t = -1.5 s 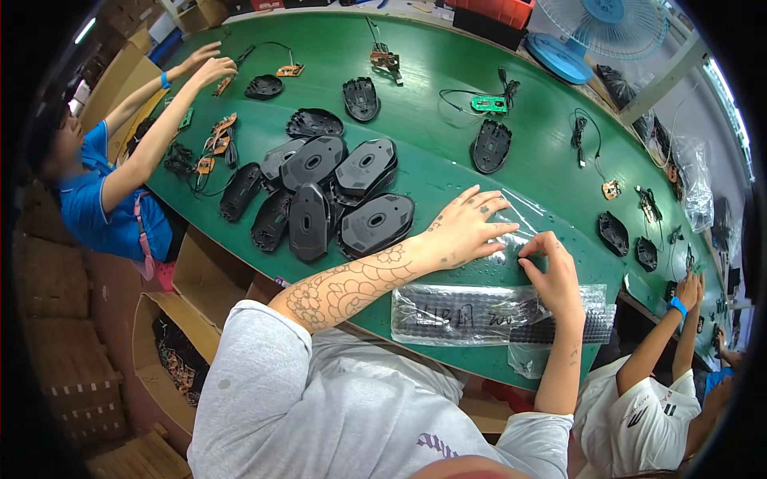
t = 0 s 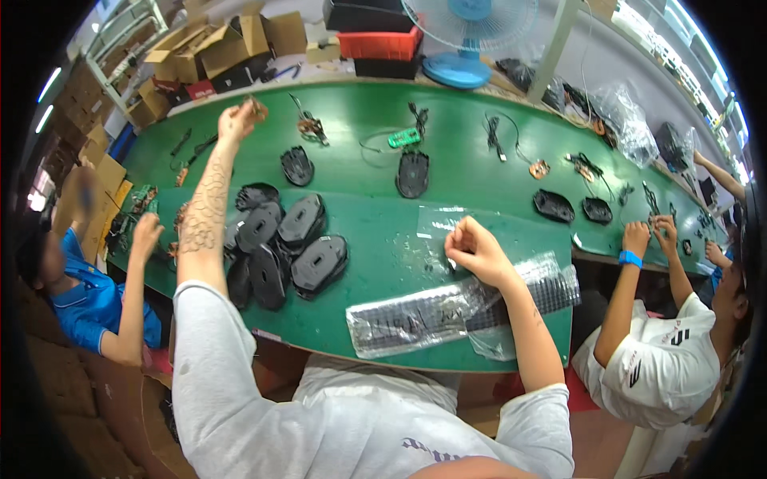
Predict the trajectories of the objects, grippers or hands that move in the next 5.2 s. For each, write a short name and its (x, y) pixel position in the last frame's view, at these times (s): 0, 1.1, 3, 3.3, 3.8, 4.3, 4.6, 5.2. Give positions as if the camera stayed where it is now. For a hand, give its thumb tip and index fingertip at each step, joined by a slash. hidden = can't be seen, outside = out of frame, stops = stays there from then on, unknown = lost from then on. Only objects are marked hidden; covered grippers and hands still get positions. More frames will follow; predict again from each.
orange mouse circuit board with black USB cable: (255, 110) (433, 243) (446, 226) (450, 224) (443, 232) (438, 237) (439, 237) (300, 67)
left hand: (249, 104)/(246, 110) (427, 246)/(422, 236) (438, 264)/(437, 259) (440, 261)/(441, 258) (434, 252)/(431, 246) (423, 236)/(414, 229) (424, 236)/(416, 228) (297, 88)/(303, 85)
right hand: (450, 257)/(459, 243) (451, 241)/(471, 233) (462, 227)/(478, 230) (462, 227)/(478, 229) (457, 231)/(473, 233) (453, 235)/(473, 238) (454, 236)/(475, 239) (450, 241)/(459, 241)

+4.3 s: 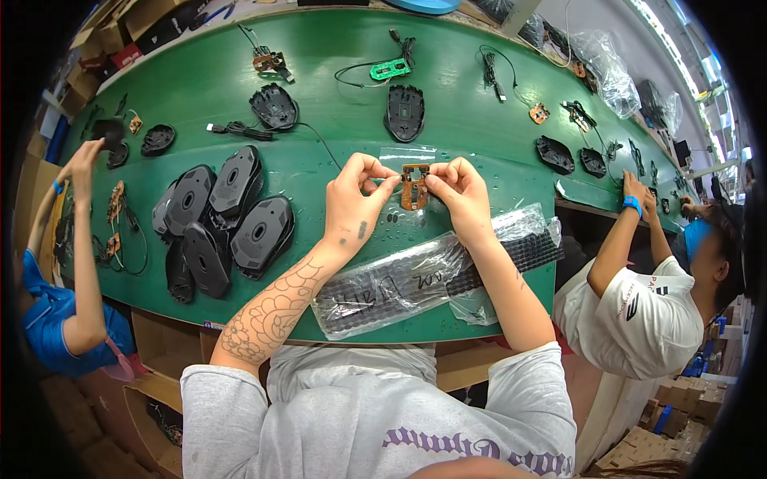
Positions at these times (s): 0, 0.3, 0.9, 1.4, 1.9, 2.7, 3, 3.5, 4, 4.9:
orange mouse circuit board with black USB cable: (413, 187) (415, 188) outside outside (208, 88) (228, 81) stops
left hand: (393, 184)/(382, 176) (395, 183)/(385, 175) (232, 19)/(241, 16) outside/(187, 1) (199, 88)/(203, 90) (393, 222)/(402, 181) (403, 230)/(404, 178) (415, 238)/(413, 178) unknown
right hand: (429, 182)/(453, 185) (430, 184)/(455, 187) (425, 189)/(436, 190) (428, 191)/(437, 190) (419, 192)/(427, 191) (420, 195)/(421, 184) (413, 220)/(410, 208) (415, 224)/(419, 213) (412, 220)/(422, 211) (423, 212)/(436, 202)

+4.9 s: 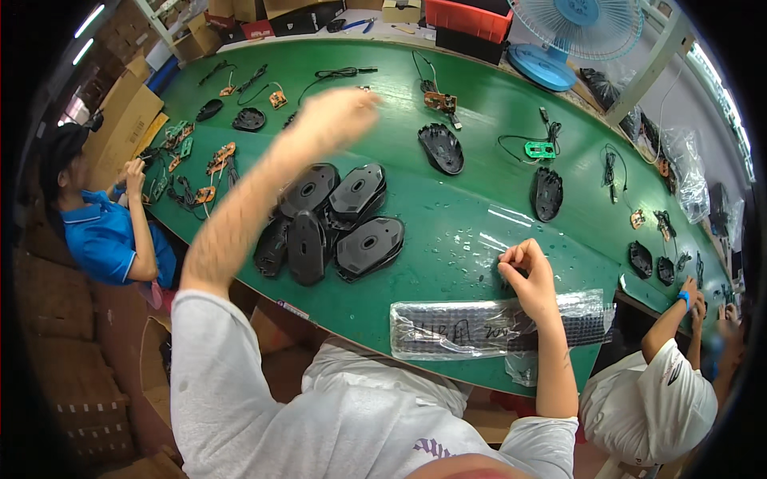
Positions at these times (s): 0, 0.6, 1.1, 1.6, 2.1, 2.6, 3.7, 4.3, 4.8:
orange mouse circuit board with black USB cable: (278, 98) (281, 90) (443, 56) (500, 245) (500, 243) (501, 246) (503, 245) (500, 245) (505, 239)
left hand: (378, 133)/(382, 122) (274, 89)/(267, 86) (405, 55)/(406, 44) (480, 240)/(478, 227) (482, 245)/(481, 231) (482, 248)/(483, 233) (463, 264)/(474, 252) (469, 275)/(471, 269) (471, 274)/(474, 273)
right hand: (502, 269)/(516, 263) (497, 270)/(506, 270) (495, 261)/(507, 258) (506, 254)/(525, 253) (505, 252)/(526, 251) (507, 251)/(529, 253) (504, 249)/(521, 252) stops

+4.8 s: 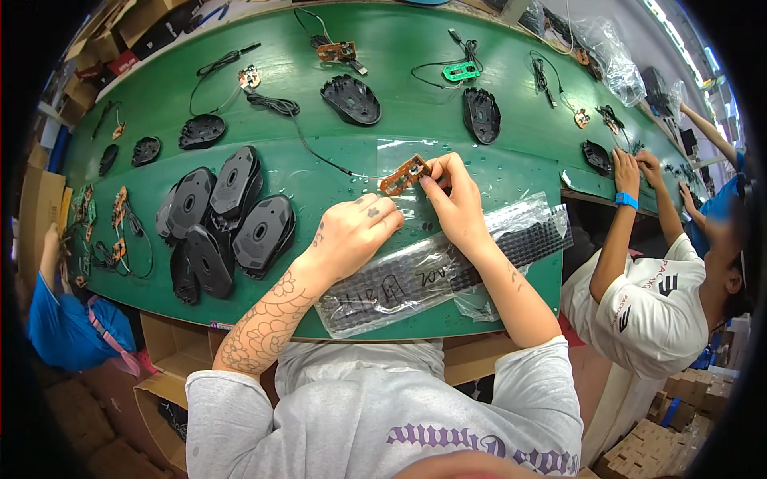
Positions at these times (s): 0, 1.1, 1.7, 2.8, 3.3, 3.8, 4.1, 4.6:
orange mouse circuit board with black USB cable: (404, 176) (405, 182) (400, 191) stops
left hand: (390, 223)/(391, 222) (381, 223)/(379, 219) (377, 204)/(379, 194) (377, 195)/(376, 191) (378, 191)/(374, 190) (380, 190)/(374, 192) (379, 190)/(369, 193) (376, 189)/(374, 189)
right hand: (426, 186)/(435, 182) (422, 185)/(418, 165) (416, 191)/(410, 169) stops

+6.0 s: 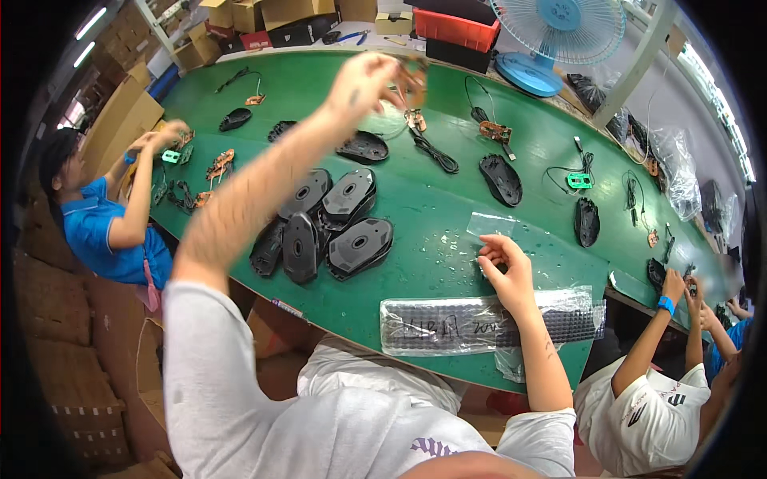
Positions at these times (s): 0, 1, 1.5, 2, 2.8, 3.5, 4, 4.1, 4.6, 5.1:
orange mouse circuit board with black USB cable: (411, 81) (336, 104) (311, 117) (321, 115) (343, 113) stops
left hand: (388, 68)/(394, 71) (331, 114)/(328, 107) (327, 109)/(316, 116) (338, 100)/(340, 84) (460, 253)/(484, 235) (470, 255)/(488, 235) (464, 254)/(487, 234) stops

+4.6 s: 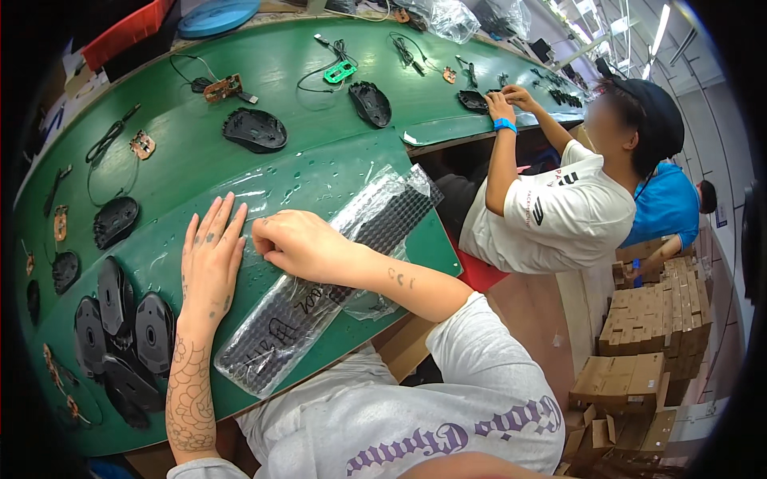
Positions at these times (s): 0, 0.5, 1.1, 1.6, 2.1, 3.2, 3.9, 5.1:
orange mouse circuit board with black USB cable: (29, 263) (29, 263) (29, 263) (37, 248) hidden (236, 247) (239, 256) (236, 224)
left hand: (238, 244)/(243, 206) (241, 244)/(244, 210) (105, 236)/(103, 211) (39, 259)/(36, 250) unknown
right hand: (274, 253)/(269, 247) (272, 255)/(268, 246) (275, 238)/(279, 224) (277, 243)/(278, 225) (261, 233)/(271, 212) (261, 237)/(273, 209) (262, 240)/(273, 215) (257, 226)/(268, 210)

